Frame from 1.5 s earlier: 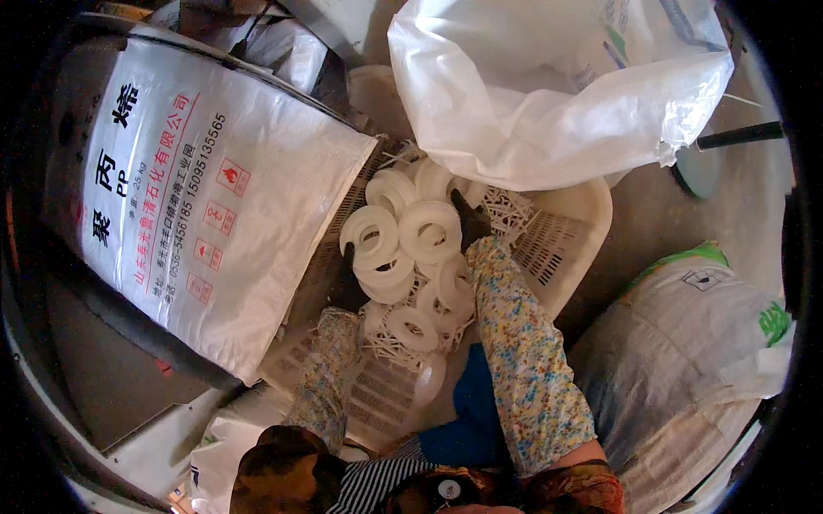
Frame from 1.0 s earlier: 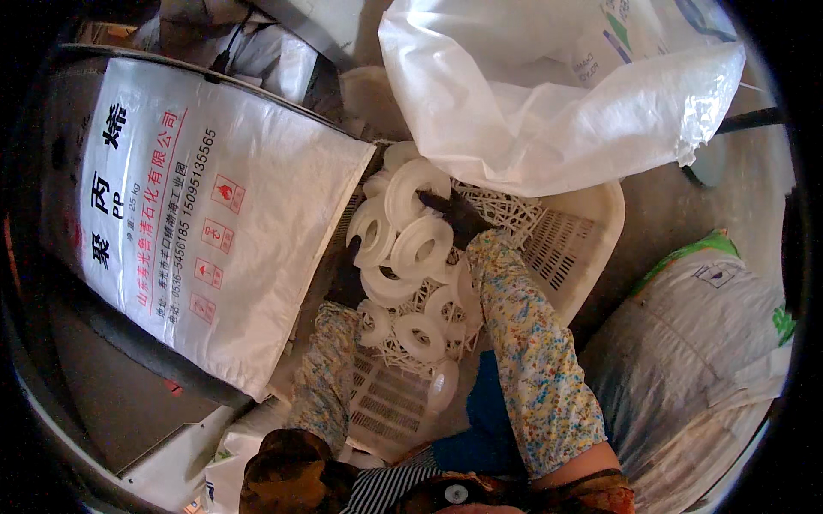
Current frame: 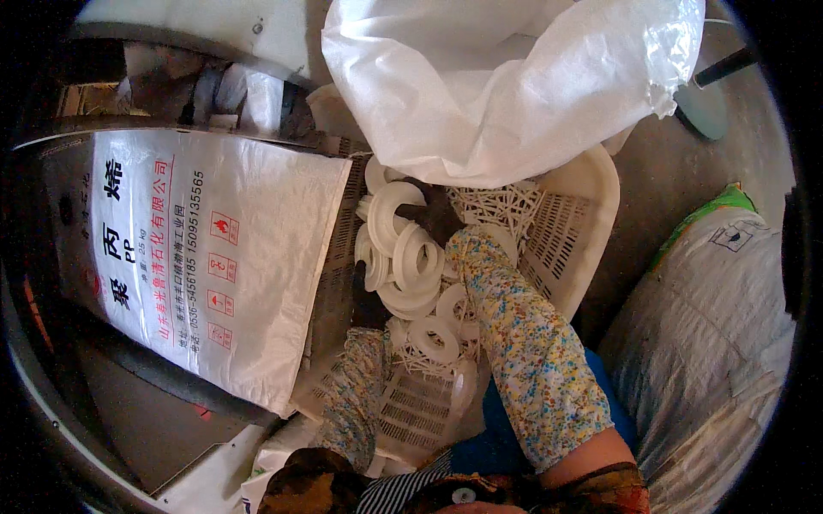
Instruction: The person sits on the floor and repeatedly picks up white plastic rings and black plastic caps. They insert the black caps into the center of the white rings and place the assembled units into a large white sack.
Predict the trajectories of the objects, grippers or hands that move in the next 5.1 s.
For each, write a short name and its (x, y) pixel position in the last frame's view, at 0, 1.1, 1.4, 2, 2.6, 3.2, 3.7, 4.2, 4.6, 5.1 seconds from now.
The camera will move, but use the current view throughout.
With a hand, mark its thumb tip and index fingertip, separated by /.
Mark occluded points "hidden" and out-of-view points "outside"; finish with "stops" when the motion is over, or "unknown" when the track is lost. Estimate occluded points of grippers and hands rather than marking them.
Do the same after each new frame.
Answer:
bunch of white plastic rings: (401, 252) (393, 270) (397, 284) hidden hidden hidden hidden hidden hidden hidden
second bunch of white plastic rings: hidden hidden hidden (419, 371) (419, 371) (419, 371) (435, 306) (425, 315) (425, 317) (430, 322)
left hand: (357, 264)/(380, 252) (368, 304)/(390, 291) (356, 334)/(383, 314) unknown
right hand: (396, 211)/(398, 182) (393, 259)/(392, 235) (379, 295)/(371, 257) unknown

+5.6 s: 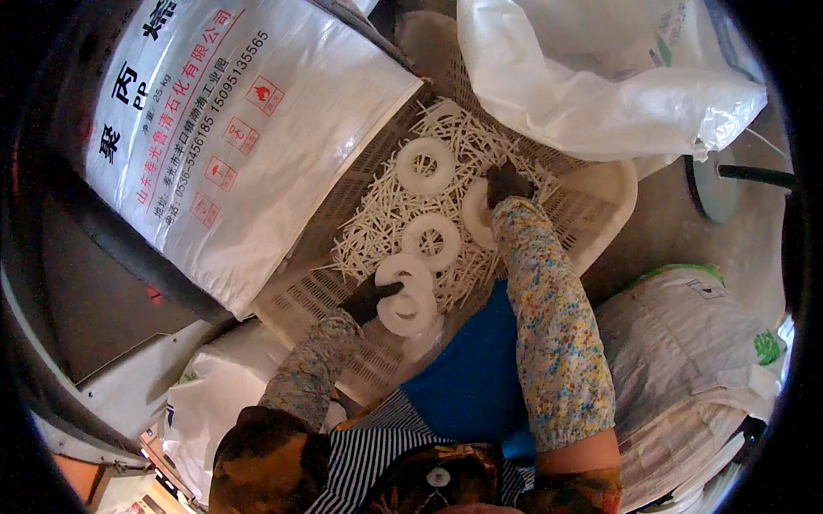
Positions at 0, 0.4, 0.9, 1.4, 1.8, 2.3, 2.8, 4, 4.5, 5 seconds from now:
second bunch of white plastic rings: (414, 276) (408, 266) (427, 291) (395, 300) (424, 310) (429, 280) (437, 271) (444, 263) (448, 260) (438, 234)
left hand: (402, 289)/(407, 269) (390, 257)/(394, 238) (431, 282)/(429, 271) unknown
right hand: (492, 187)/(490, 155) (460, 192)/(447, 160) (434, 195)/(425, 168) (435, 213)/(406, 214) (420, 206)/(410, 181) (434, 204)/(444, 191) (454, 190)/(460, 186) (469, 182)/(477, 173) (472, 179)/(477, 164) (487, 219)/(485, 186)

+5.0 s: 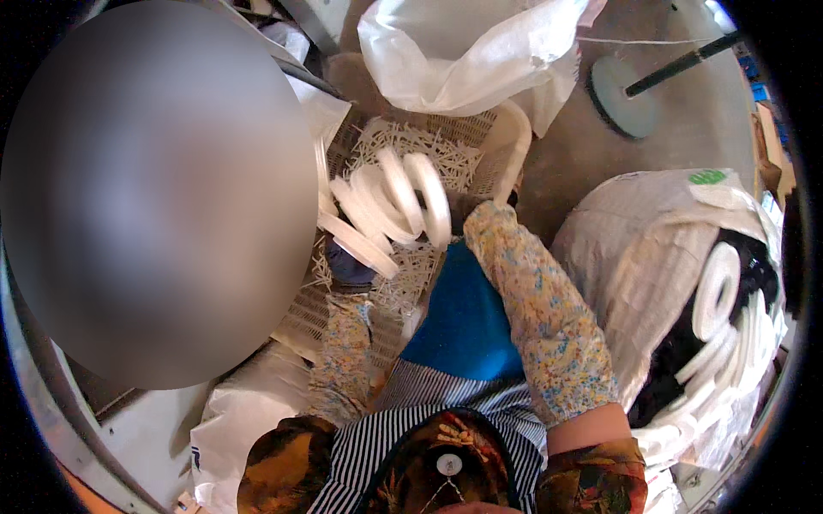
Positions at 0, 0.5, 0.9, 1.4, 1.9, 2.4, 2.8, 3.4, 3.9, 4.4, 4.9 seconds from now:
second bunch of white plastic rings: (386, 208) (718, 333) (742, 321) (737, 356) (733, 345) stops
white plastic ring: hidden hidden hidden hidden hidden hidden (446, 229) (393, 208) (548, 446) (569, 398) (558, 382)
right hand: (418, 184)/(412, 166) (719, 388)/(733, 340) (731, 385)/(754, 371) (711, 367)/(730, 349) (764, 268)/(784, 241) (728, 287)/(726, 261) unknown

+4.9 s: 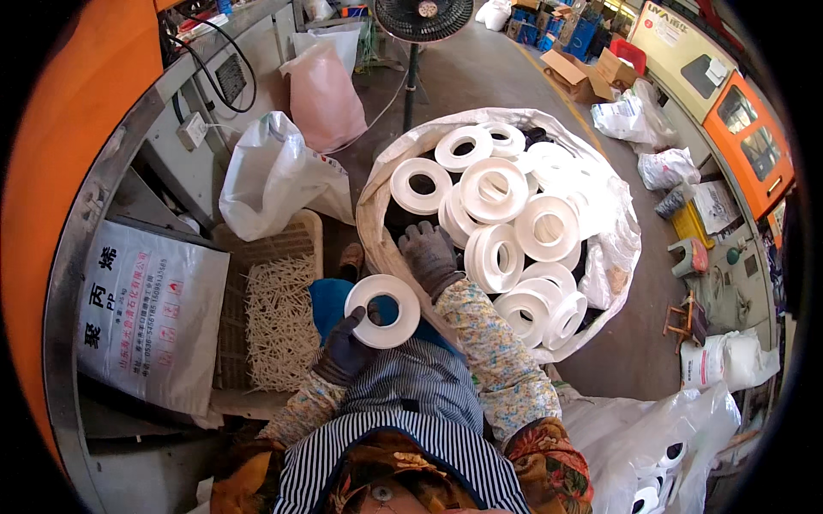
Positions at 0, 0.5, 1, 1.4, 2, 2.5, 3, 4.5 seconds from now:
white plastic ring: (382, 311) (406, 299) (415, 307) (417, 307) (423, 308) (484, 325) (684, 408) hidden
black plastic cap: hidden (420, 297) (431, 318) (433, 307) (437, 316) (482, 324) hidden hidden
white plastic ring: (500, 257) (500, 257) (500, 257) (500, 257) (500, 257) (500, 257) (500, 257) (424, 296)
white plastic ring: (478, 260) (478, 260) (478, 260) (478, 260) (478, 260) (478, 260) (478, 260) (398, 291)
left hand: (356, 309)/(368, 298) (389, 302)/(405, 290) (412, 324)/(411, 301) (415, 346)/(410, 309) (424, 336)/(416, 296) (414, 339)/(388, 283) (457, 295)/(447, 251) (398, 304)/(407, 289)
right hand: (410, 252)/(407, 243) (435, 314)/(436, 282) (431, 341)/(429, 295) (436, 329)/(441, 313) (424, 340)/(448, 289) (452, 358)/(466, 325) (623, 401)/(627, 376) (441, 319)/(445, 306)

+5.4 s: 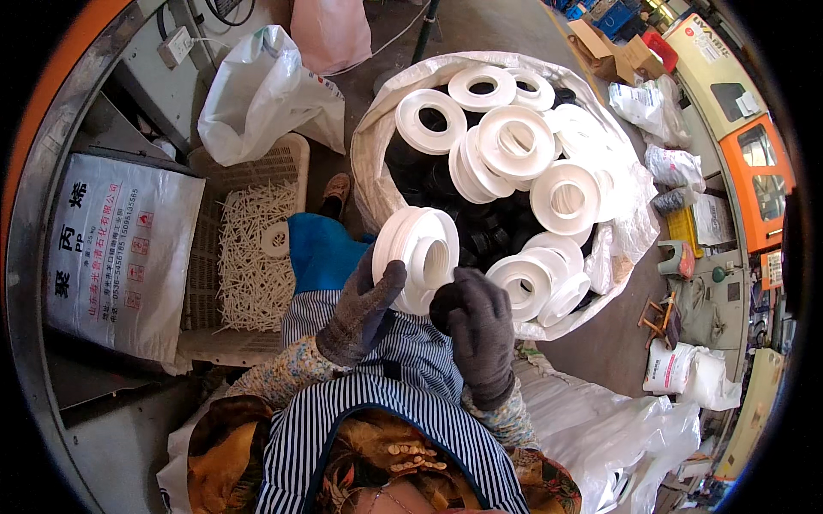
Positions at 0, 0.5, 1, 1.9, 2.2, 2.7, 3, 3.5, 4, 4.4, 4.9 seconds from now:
white plastic ring: (427, 262) (427, 265) (436, 270) (439, 278) (444, 289) (652, 407) hidden hidden hidden hidden hidden
black plastic cap: (446, 306) (462, 268) (449, 278) (450, 286) (455, 299) (656, 412) hidden hidden hidden hidden hidden
white plastic ring: (393, 249) (396, 249) (406, 258) (409, 261) (416, 270) (424, 282) (415, 273) (419, 271) (426, 287) (431, 289) (455, 295)
black plastic cap: hidden hidden hidden hidden hidden hidden hidden (436, 280) (442, 295) (443, 298) (463, 293)
left hand: (405, 271)/(401, 238) (406, 284)/(401, 239) (412, 287)/(401, 244) (417, 283)/(410, 248) (426, 296)/(415, 256) (411, 300)/(404, 255) (396, 269)/(391, 236) (406, 278)/(408, 249) (417, 295)/(418, 264) (425, 316)/(427, 262) (447, 312)/(465, 278)
right hand: (451, 309)/(463, 269) (440, 297)/(472, 256) (433, 304)/(450, 293) (437, 319)/(474, 262) (452, 313)/(496, 267) (626, 395)/(632, 355) (492, 259)/(503, 249) (424, 307)/(436, 289) (415, 319)/(456, 272) (445, 324)/(479, 275) (440, 320)/(476, 268)

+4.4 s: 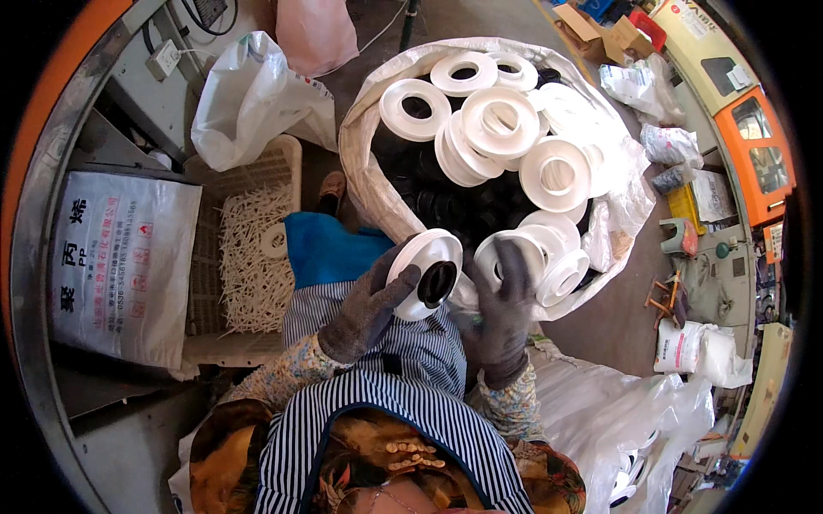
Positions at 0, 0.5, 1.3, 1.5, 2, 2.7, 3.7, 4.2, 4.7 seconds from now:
white plastic ring: (424, 274) (446, 277) (434, 261) (436, 258) (439, 258) (431, 262) (427, 259) (435, 264) (444, 247)
black plastic cap: (437, 283) (458, 276) (449, 256) (448, 252) (460, 256) (452, 266) (446, 261) (451, 261) (448, 227)
left hand: (420, 302)/(419, 247) (442, 296)/(455, 258) (427, 286)/(431, 238) (412, 281)/(415, 228) (423, 279)/(436, 240) (427, 268)/(432, 233) (430, 266)/(432, 223) (415, 273)/(425, 228) (417, 252)/(431, 210)
right hand: (441, 308)/(471, 256) (437, 306)/(470, 251) (460, 300)/(455, 251) (465, 278)/(479, 225) (472, 268)/(485, 218) (438, 298)/(456, 232) (431, 279)/(454, 236) (458, 274)/(460, 234) (487, 253)/(507, 214)

